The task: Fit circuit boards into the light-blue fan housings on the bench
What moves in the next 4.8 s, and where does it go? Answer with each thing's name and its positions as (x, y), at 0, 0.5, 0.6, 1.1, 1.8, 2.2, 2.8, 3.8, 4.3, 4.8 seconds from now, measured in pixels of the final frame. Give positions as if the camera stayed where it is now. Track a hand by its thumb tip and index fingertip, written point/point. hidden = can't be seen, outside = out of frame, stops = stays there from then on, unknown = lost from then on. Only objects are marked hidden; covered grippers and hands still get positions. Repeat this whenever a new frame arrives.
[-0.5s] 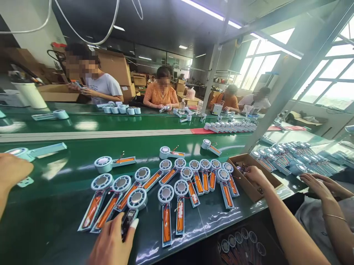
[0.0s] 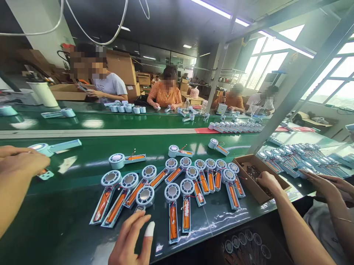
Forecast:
light-blue fan housing: (142, 205) (136, 215) stops
black circuit board: (138, 212) (127, 230) stops
light-blue fan housing: (173, 208) (173, 208) (173, 208) (173, 208) (173, 208) (173, 208) (172, 219) stops
black circuit board: hidden hidden (227, 175) (147, 232) (162, 231) (154, 225) (161, 226) (163, 229) stops
left hand: (145, 229)/(149, 217) (145, 232)/(151, 226) (156, 229)/(164, 219) (151, 227)/(155, 221) (169, 222)/(173, 219) (154, 225)/(159, 218) (162, 227)/(169, 225) (156, 240)/(170, 229) (153, 245)/(165, 223) (155, 238)/(167, 239)

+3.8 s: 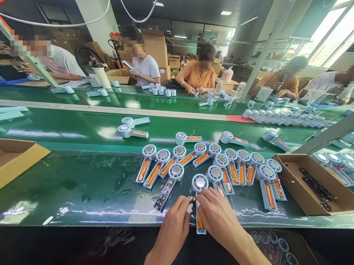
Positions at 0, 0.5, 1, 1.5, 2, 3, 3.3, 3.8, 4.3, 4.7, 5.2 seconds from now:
black circuit board: (191, 202) (192, 201) (190, 202) (190, 203) (182, 200) (184, 205) (184, 204) (185, 202) (188, 200) (183, 204) (183, 204)
left hand: (185, 208)/(197, 204) (182, 211)/(193, 198) (184, 207)/(194, 211) (188, 203)/(195, 208) (181, 203)/(184, 191) (190, 200)/(194, 202) (190, 195)/(191, 204) (187, 203)/(192, 204) (188, 198)/(194, 198) (189, 198)/(193, 204) (186, 202)/(190, 196)
right hand: (203, 202)/(198, 209) (201, 202)/(199, 210) (200, 200)/(193, 198) (200, 199)/(194, 200) (206, 201)/(197, 197) (198, 200)/(188, 198) (204, 209)/(190, 204) (196, 192)/(195, 189) (198, 195)/(193, 199) (197, 199)/(189, 201) (198, 196)/(192, 198)

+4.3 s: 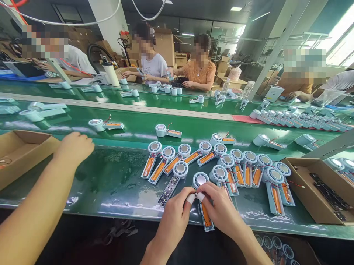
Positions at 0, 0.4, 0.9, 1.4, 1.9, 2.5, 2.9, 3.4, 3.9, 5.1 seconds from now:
black circuit board: (191, 198) (187, 201) (186, 201) (186, 203) (186, 204) (186, 200) (189, 200) (188, 201) (186, 204) (190, 201)
left hand: (192, 196)/(198, 196) (193, 195)/(197, 202) (189, 200)/(193, 194) (190, 203)/(194, 193) (191, 202)/(195, 193) (196, 200)/(195, 192) (195, 199)/(195, 192) (193, 201)/(198, 193) (191, 202)/(198, 197) (188, 203)/(195, 189)
right hand: (201, 193)/(196, 197) (201, 198)/(193, 198) (202, 195)/(196, 196) (203, 195)/(196, 196) (204, 195)/(198, 195) (203, 194)/(199, 195) (203, 194)/(200, 197) (203, 193)/(199, 197) (201, 196)/(197, 201) (205, 208)/(194, 203)

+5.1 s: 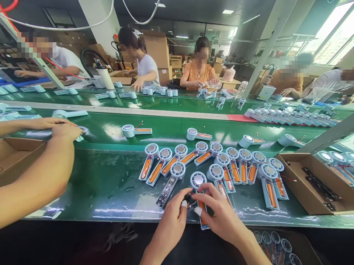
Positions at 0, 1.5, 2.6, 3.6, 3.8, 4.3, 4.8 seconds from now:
light-blue fan housing: (200, 196) (197, 197) (197, 197) (201, 197) (197, 201) (195, 194) (192, 191)
black circuit board: (187, 200) (184, 201) (189, 197) (219, 219) (218, 229) (220, 210) (215, 206)
left hand: (185, 203)/(192, 189) (184, 205)/(187, 191) (187, 201)/(195, 194) (205, 199)/(201, 213) (203, 200)/(205, 202) (201, 201)/(199, 188) (193, 191)/(196, 191)
right hand: (202, 207)/(191, 202) (196, 192)/(192, 194) (197, 193)/(193, 190) (204, 198)/(202, 197) (206, 206)/(204, 202) (212, 190)/(214, 191) (209, 202)/(205, 204)

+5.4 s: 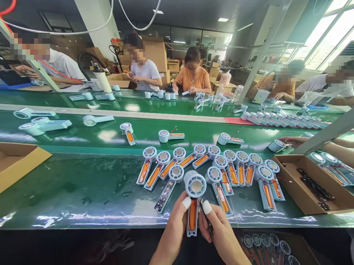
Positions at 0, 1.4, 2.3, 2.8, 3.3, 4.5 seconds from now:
light-blue fan housing: (194, 199) (195, 197) (197, 193) (196, 186) stops
black circuit board: (207, 217) (203, 209) (200, 209) (200, 200) stops
left hand: (193, 198)/(199, 192) (191, 195)/(195, 189) (197, 197)/(201, 197) (169, 204)/(171, 193) (169, 206)/(172, 194) (167, 205)/(173, 190)
right hand: (204, 204)/(205, 230) (207, 220)/(202, 198) (204, 223)/(204, 193) (202, 211)/(199, 192) (202, 212)/(198, 195) (201, 208)/(195, 192)

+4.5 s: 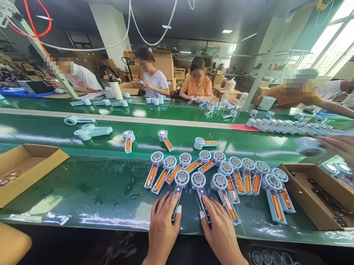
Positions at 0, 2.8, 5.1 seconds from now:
light-blue fan housing: (179, 191) (250, 141) (250, 141)
black circuit board: (175, 203) (254, 145) (254, 145)
light-blue fan housing: (201, 192) (259, 141) (259, 141)
black circuit board: (205, 206) (262, 145) (262, 145)
light-blue fan housing: (204, 144) (185, 137) (210, 189)
light-blue fan housing: (164, 139) (177, 137) (197, 190)
left hand: (173, 209)/(179, 194) (171, 202)/(175, 201) (171, 217)/(174, 220)
right hand: (207, 214)/(201, 197) (179, 142)/(181, 139) (297, 182)/(299, 181)

